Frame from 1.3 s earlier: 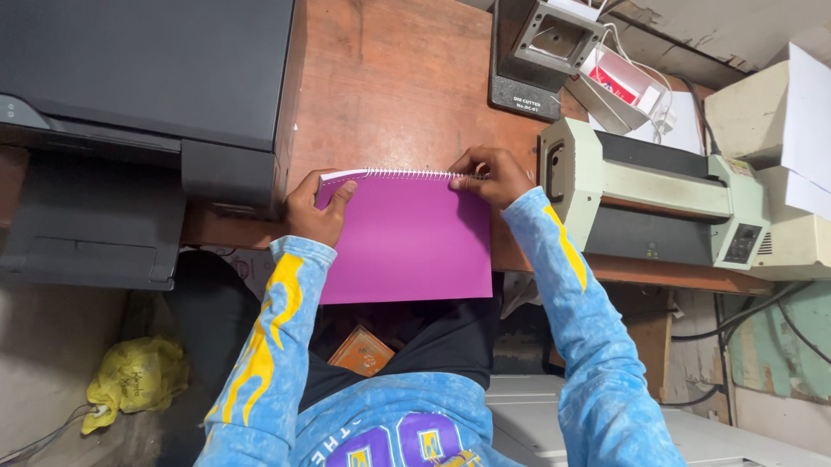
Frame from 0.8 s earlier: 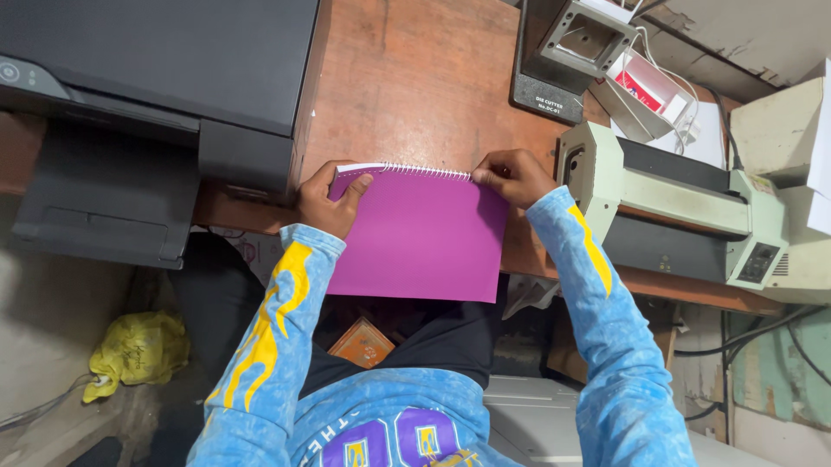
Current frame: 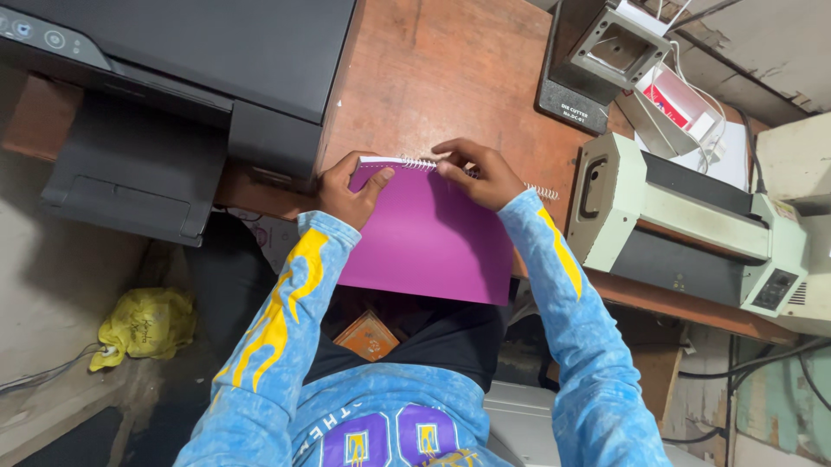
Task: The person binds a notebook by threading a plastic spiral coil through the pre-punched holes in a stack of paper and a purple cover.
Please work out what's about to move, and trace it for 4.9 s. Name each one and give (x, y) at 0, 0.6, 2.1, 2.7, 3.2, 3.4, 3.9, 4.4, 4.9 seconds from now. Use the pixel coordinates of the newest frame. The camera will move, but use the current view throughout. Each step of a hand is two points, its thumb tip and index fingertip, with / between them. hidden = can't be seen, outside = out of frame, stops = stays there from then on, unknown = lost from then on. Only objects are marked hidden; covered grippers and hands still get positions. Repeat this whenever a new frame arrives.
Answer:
right hand: (440, 175)/(438, 161) (413, 160)/(404, 152) (408, 151)/(403, 157) (399, 164)/(407, 157) (403, 175)/(411, 164) (427, 142)/(433, 124) (442, 153)/(455, 119) (430, 190)/(435, 153) (412, 161)/(396, 154)

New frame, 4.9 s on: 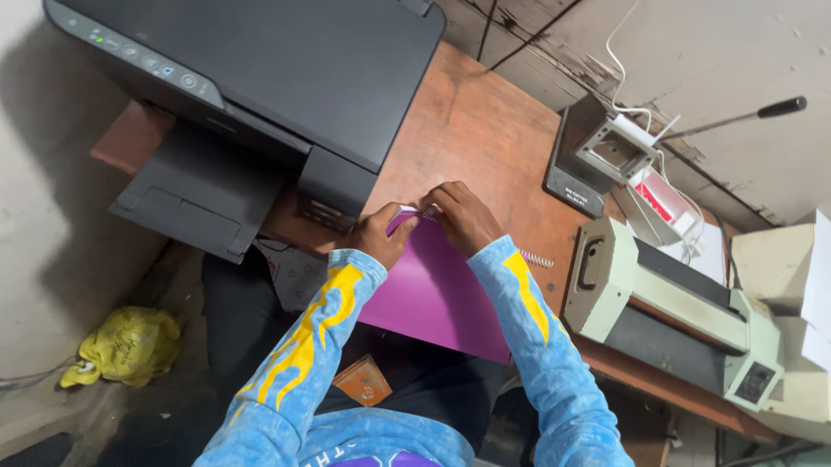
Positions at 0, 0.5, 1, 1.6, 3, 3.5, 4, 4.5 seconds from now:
right hand: (438, 215)/(427, 207) (429, 219)/(424, 205) (424, 224)/(433, 213) (440, 217)/(446, 201) (430, 213)/(422, 205) (430, 221)/(426, 214) (416, 221)/(417, 210) (415, 224)/(426, 218)

